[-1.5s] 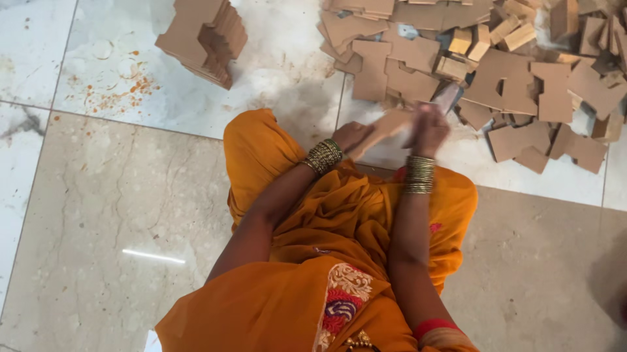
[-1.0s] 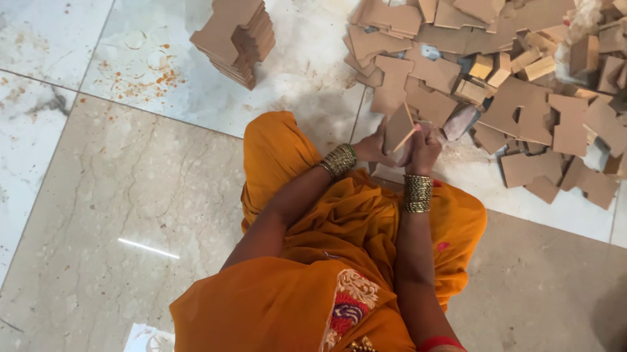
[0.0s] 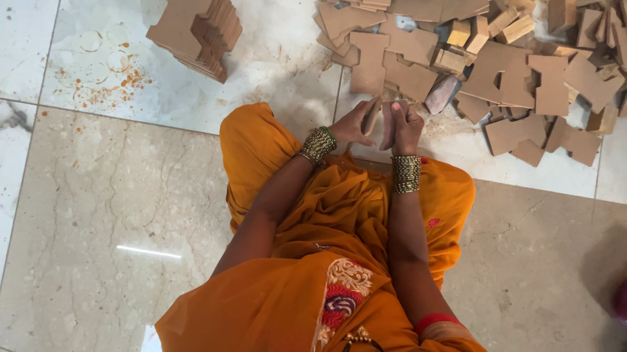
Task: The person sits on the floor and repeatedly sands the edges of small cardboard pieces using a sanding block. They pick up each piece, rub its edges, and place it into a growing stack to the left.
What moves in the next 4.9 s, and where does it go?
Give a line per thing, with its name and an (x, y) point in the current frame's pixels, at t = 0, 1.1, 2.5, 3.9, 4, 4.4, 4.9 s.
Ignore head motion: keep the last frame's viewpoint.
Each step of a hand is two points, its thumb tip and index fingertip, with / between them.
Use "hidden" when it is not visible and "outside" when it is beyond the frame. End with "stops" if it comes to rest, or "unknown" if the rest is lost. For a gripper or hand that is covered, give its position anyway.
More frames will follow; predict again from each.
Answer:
maroon sanding block: (389, 124) (417, 122) (390, 127) (434, 133) (447, 135) (447, 144) (437, 141)
notched brown cardboard piece: (371, 116) (375, 113) (230, 34) (195, 13) (195, 15) (188, 24) (181, 25)
left hand: (380, 147)/(383, 90) (387, 139)/(388, 87) (236, 8)/outside (223, 40)/outside (223, 39)/outside (217, 40)/(158, 1) (321, 46)/outside
right hand: (392, 105)/(388, 109) (429, 92)/(421, 101) (393, 104)/(390, 107) (445, 113)/(441, 112) (457, 115)/(452, 115) (455, 125)/(450, 124) (445, 123)/(440, 125)

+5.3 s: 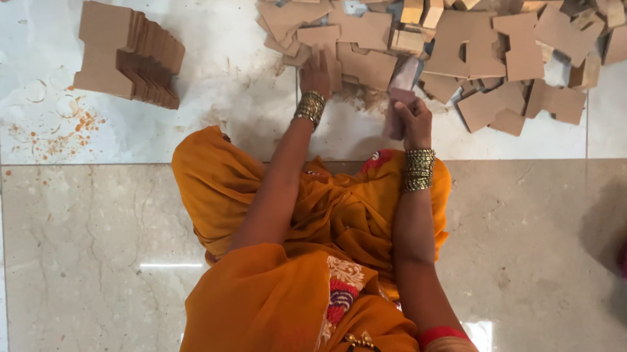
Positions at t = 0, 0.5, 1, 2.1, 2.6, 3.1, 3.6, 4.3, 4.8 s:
maroon sanding block: (397, 113) (292, 149) (348, 94) (268, 71) (292, 141) (350, 97) (343, 108) (340, 118) (337, 119)
notched brown cardboard piece: (319, 55) (292, 34) (239, 47) (203, 23) (221, 25) (279, 54) (301, 91) (317, 83) (318, 83)
left hand: (335, 83)/(322, 28) (309, 61)/(283, 24) (262, 70)/(238, 46) (249, 54)/(219, 28) (251, 55)/(233, 23) (270, 101)/(301, 54) (298, 73)/(314, 73) (323, 83)/(320, 68) (322, 84)/(318, 68)
right hand: (395, 102)/(400, 102) (291, 151)/(298, 147) (343, 93)/(352, 95) (265, 74)/(266, 66) (291, 135)/(294, 128) (353, 93)/(355, 82) (343, 95)/(340, 95) (335, 101)/(336, 112) (334, 99)/(339, 112)

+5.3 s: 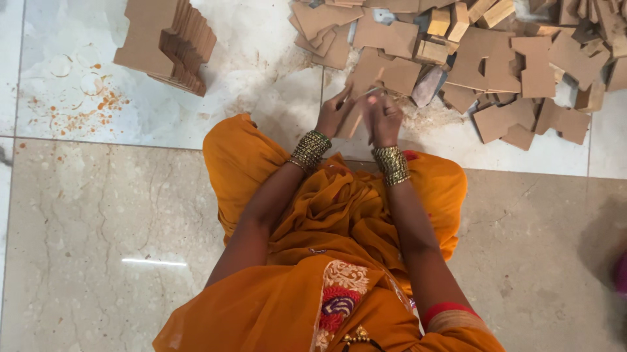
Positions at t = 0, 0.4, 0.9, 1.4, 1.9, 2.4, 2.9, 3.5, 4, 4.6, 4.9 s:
maroon sanding block: (372, 115) (374, 113) (391, 103) (400, 97) (393, 99) (399, 95) (375, 109) (386, 110) (402, 105) (400, 108) (387, 115)
notched brown cardboard piece: (360, 98) (359, 109) (362, 111) (363, 113) (360, 111) (362, 108) (357, 109) (366, 113) (373, 119) (374, 116) (368, 121)
left hand: (358, 98)/(353, 78) (362, 103)/(362, 88) (365, 105)/(366, 93) (364, 105)/(366, 95) (363, 105)/(362, 93) (367, 100)/(366, 87) (373, 126)/(370, 92) (354, 121)/(366, 104) (360, 130)/(372, 106) (359, 130)/(373, 106) (356, 130)/(370, 111)
right hand: (372, 96)/(376, 112) (379, 97)/(380, 96) (396, 87)/(398, 99) (402, 84)/(408, 90) (397, 88)/(402, 90) (403, 85)/(404, 87) (381, 96)/(379, 98) (383, 90)/(386, 106) (404, 82)/(401, 93) (402, 90)/(397, 97) (391, 95)/(387, 104)

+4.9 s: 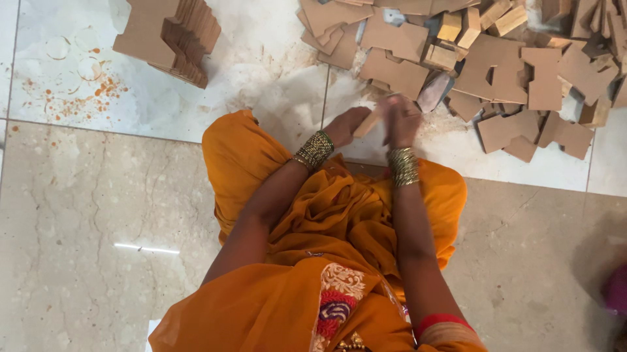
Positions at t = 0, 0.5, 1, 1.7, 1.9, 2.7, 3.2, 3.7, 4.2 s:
maroon sanding block: (390, 116) (385, 117) (371, 120) (370, 121) (371, 121) (380, 113) (391, 113) (386, 118) (398, 118)
notched brown cardboard piece: (369, 121) (341, 94) (354, 112) (354, 119) (353, 117) (356, 123) (356, 127) (353, 127) (346, 94)
left hand: (357, 129)/(373, 111) (343, 79)/(340, 88) (352, 83)/(349, 99) (359, 92)/(355, 117) (358, 91)/(355, 114) (363, 98)/(362, 109) (364, 101)/(358, 125) (363, 102)/(359, 124) (330, 76)/(337, 88)
right hand: (395, 97)/(390, 105) (388, 100)/(384, 99) (365, 111)/(365, 110) (369, 107)/(370, 106) (368, 104)/(367, 102) (383, 97)/(385, 96) (396, 97)/(393, 102) (400, 97)/(395, 97) (407, 98)/(399, 102)

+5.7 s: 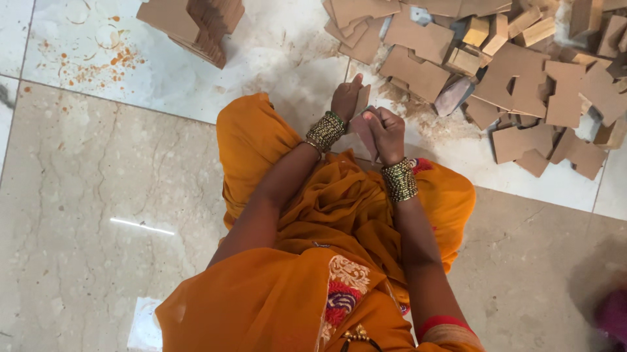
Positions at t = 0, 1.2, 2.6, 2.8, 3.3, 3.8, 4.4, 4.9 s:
maroon sanding block: (364, 131) (387, 117) (402, 123) (393, 122) (366, 135) (382, 123) (401, 119) (397, 126)
notched brown cardboard piece: (361, 103) (370, 130) (346, 94) (348, 100) (357, 122) (363, 132) (387, 113) (384, 120)
left hand: (362, 71)/(366, 94) (385, 95)/(382, 113) (333, 50)/(357, 68) (345, 55)/(366, 66) (363, 83)/(344, 87) (377, 97)/(400, 104) (380, 131)/(396, 93) (381, 123)/(397, 103)
right hand: (367, 115)/(369, 124) (399, 99)/(393, 101) (410, 105)/(405, 108) (400, 104)/(396, 107) (366, 110)/(364, 125) (392, 106)/(393, 108) (420, 101)/(410, 99) (407, 103)/(397, 109)

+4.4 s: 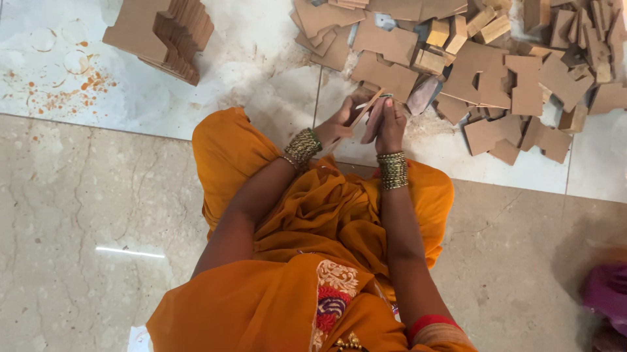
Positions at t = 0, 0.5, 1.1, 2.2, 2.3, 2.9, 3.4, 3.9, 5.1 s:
maroon sanding block: (375, 119) (373, 126) (376, 121) (390, 122) (389, 122) (385, 122) (381, 119) (383, 124) (378, 140)
notched brown cardboard piece: (137, 24) (137, 24) (137, 24) (137, 24) (137, 24) (137, 24) (137, 24) (137, 24) outside
notched brown cardboard piece: (361, 114) (359, 122) (356, 120) (362, 123) (357, 111) (335, 89) (137, 109) (201, 109) (213, 123)
tall stack of cardboard pieces: (166, 36) (166, 36) (166, 36) (166, 36) (166, 36) (166, 36) (166, 36) (166, 36) (146, 17)
left hand: (355, 132)/(368, 94) (356, 124)/(370, 104) (349, 126)/(364, 106) (355, 129)/(368, 103) (358, 118)/(365, 91) (354, 95)/(325, 52) (97, 100)/(102, 95) (170, 115)/(149, 136) (157, 49)/(120, 35)
right hand: (391, 101)/(382, 99) (380, 104)/(371, 110) (380, 98)/(379, 100) (395, 100)/(398, 105) (398, 99)/(401, 102) (392, 98)/(396, 97) (386, 95)/(390, 91) (386, 102)/(389, 103) (380, 121)/(384, 125)

